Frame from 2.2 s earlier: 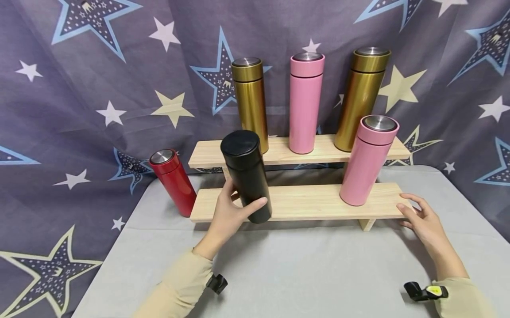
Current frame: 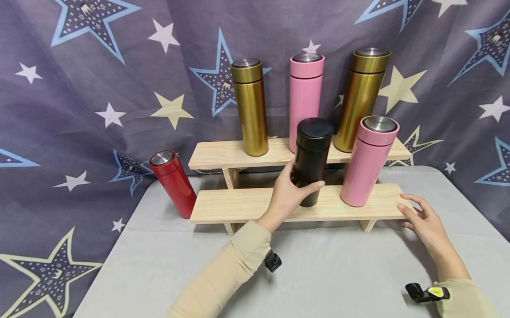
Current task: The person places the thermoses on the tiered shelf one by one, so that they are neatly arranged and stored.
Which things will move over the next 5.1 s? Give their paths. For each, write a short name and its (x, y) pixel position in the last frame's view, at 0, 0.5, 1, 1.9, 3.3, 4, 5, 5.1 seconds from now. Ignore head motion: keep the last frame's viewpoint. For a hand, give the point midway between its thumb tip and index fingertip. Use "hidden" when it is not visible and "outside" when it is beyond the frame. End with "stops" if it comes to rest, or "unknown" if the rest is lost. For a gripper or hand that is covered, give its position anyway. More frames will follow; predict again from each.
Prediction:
left hand: (307, 169) (304, 169) (305, 167) (278, 180) (185, 197) (166, 199) (171, 189) (172, 188)

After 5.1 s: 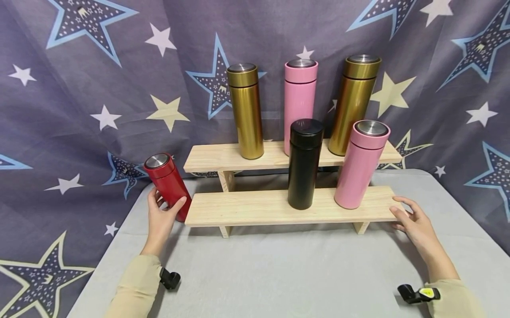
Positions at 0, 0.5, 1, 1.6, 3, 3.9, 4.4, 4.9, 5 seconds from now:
red thermos: (170, 187) (170, 187) (169, 188) (161, 189) (156, 186) (193, 182) (220, 181) (240, 180) (241, 180)
left hand: (167, 191) (167, 190) (168, 189) (159, 191) (157, 192) (192, 188) (217, 187) (235, 185) (237, 183)

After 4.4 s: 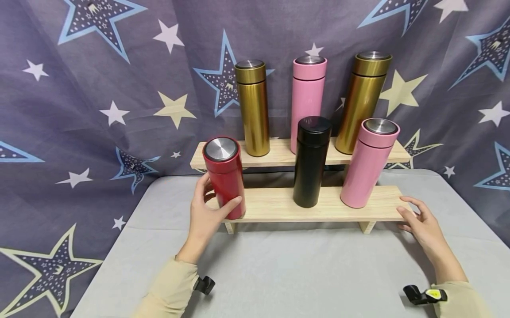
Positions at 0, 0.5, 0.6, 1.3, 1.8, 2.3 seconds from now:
red thermos: (227, 178) (246, 177) (247, 177) (253, 169) stops
left hand: (223, 184) (241, 182) (243, 181) (249, 171) stops

